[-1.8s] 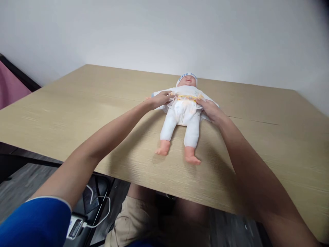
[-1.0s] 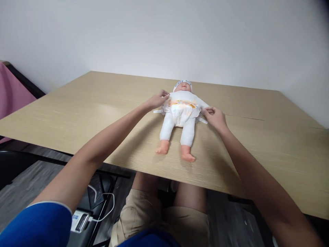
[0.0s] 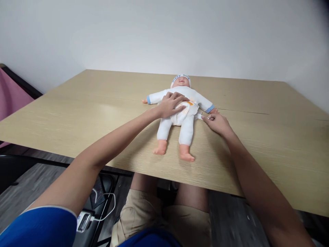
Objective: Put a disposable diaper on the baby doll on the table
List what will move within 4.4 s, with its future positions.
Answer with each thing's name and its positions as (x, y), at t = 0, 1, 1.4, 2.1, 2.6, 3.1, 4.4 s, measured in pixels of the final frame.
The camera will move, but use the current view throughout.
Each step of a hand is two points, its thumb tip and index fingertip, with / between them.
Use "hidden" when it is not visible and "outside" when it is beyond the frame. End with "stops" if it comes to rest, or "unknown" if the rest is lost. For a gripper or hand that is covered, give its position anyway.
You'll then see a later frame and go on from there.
left hand: (187, 108)/(189, 101) (188, 105)/(188, 91) (191, 105)/(190, 96) (189, 107)/(189, 97) (188, 107)/(187, 96) (188, 107)/(187, 96) (157, 108)/(153, 107)
right hand: (201, 117)/(207, 122) (205, 97)/(210, 106) (207, 102)/(213, 111) (203, 97)/(207, 104) (187, 95)/(195, 101) (187, 94)/(195, 101) (176, 101)/(173, 98)

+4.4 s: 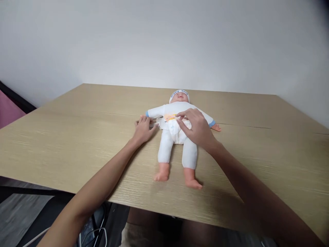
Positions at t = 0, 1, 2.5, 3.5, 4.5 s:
left hand: (157, 125)/(153, 124) (160, 117)/(156, 124) (173, 116)/(169, 118) (176, 140)/(171, 144) (177, 139)/(173, 137)
right hand: (179, 121)/(175, 117) (162, 126)/(164, 129) (173, 136)/(172, 132) (182, 147)/(182, 143) (185, 141)/(188, 140)

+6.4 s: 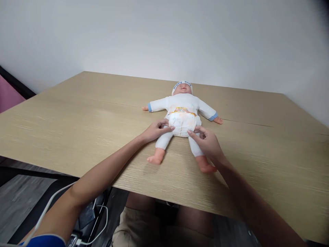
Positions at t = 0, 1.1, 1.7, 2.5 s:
baby doll in white outfit: (182, 114) (181, 113) (180, 115) outside
white disposable diaper: (182, 122) (181, 121) (180, 123) outside
left hand: (176, 128)/(173, 130) (160, 112)/(156, 103) (164, 107)/(159, 101) outside
right hand: (188, 131)/(191, 133) (203, 117)/(208, 108) (198, 111)/(202, 109) outside/(203, 226)

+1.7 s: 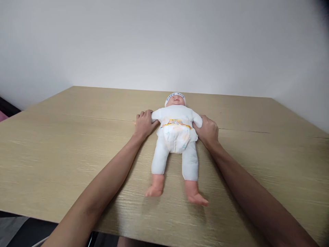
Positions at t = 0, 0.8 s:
baby doll in white outfit: (176, 127) outside
left hand: (158, 120)/(153, 114) outside
right hand: (195, 122)/(198, 120) outside

